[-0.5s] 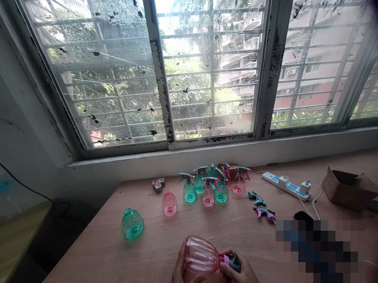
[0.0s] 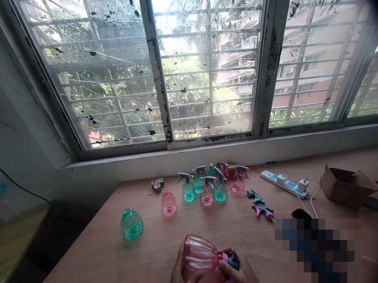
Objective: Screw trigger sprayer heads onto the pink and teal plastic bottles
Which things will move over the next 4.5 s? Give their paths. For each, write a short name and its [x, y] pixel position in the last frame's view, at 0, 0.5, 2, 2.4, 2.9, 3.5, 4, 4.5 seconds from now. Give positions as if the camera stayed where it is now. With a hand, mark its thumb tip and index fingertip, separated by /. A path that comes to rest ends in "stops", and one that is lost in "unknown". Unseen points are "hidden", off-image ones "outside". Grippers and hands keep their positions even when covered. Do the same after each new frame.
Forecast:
left hand: [200, 274]/[188, 243] [199, 274]/[187, 242] [200, 269]/[186, 240] [201, 270]/[187, 240] [201, 271]/[187, 239] [198, 267]/[187, 241] [194, 262]/[188, 243] [195, 268]/[186, 244]

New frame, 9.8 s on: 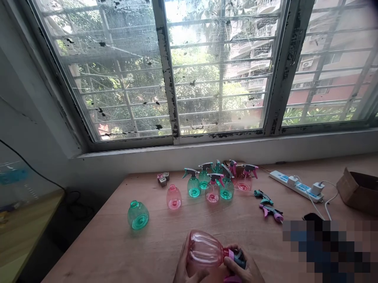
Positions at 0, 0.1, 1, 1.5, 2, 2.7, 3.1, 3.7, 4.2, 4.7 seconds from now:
left hand: [203, 270]/[191, 238] [203, 271]/[191, 237] [202, 267]/[191, 237] [203, 269]/[191, 235] [204, 272]/[192, 237] [203, 269]/[190, 236] [203, 266]/[191, 235] [204, 264]/[191, 233] stops

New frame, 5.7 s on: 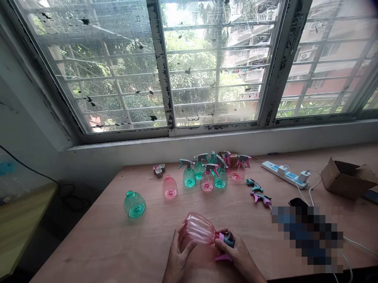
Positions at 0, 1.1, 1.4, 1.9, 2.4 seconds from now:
left hand: [193, 241]/[187, 224] [193, 241]/[188, 221] [193, 240]/[188, 221] [194, 240]/[188, 223] [197, 248]/[188, 221]
right hand: [216, 239]/[217, 237] [218, 237]/[218, 237] [218, 238]/[217, 237] [218, 236]/[219, 239] [222, 231]/[221, 243]

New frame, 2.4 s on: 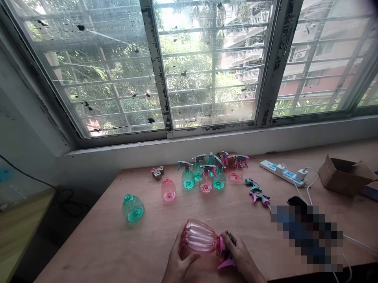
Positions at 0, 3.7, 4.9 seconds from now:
pink plastic bottle: [200, 237] [219, 192] [219, 194]
pink and grey trigger sprayer head: [228, 244] [220, 176] [221, 178]
left hand: [196, 251]/[187, 224] [171, 228]/[158, 218] unknown
right hand: [221, 233]/[220, 245] [219, 201]/[224, 191] [242, 190]/[247, 182]

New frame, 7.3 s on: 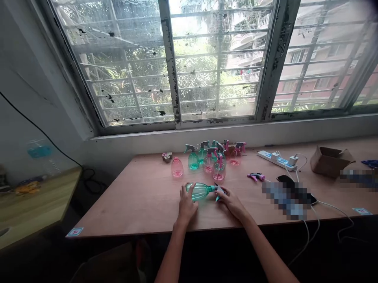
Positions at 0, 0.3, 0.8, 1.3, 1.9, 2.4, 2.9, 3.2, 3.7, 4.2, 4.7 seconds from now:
teal plastic bottle: [198, 191] [198, 189] [197, 187] [193, 180] [194, 181] [194, 181] [194, 181] [195, 183] [196, 196] [195, 195] hidden
teal and grey trigger sprayer head: [219, 191] [218, 191] [217, 190] [211, 185] [212, 184] [213, 183] [213, 184] [214, 186] [218, 202] [217, 197] hidden
left hand: [192, 201]/[196, 182] [198, 193]/[197, 181] [199, 191]/[189, 178] [193, 178]/[193, 175] [194, 183]/[195, 177] [195, 185]/[195, 178] [196, 186]/[195, 178] [195, 183]/[196, 178] [197, 198]/[191, 188] [195, 200]/[187, 189] unknown
right hand: [218, 190]/[216, 187] [213, 190]/[213, 187] [211, 189]/[211, 187] [206, 183]/[203, 182] [206, 181]/[204, 180] [207, 181]/[204, 179] [207, 182]/[204, 181] [207, 183]/[206, 183] [211, 200]/[213, 200] [211, 197]/[212, 199] unknown

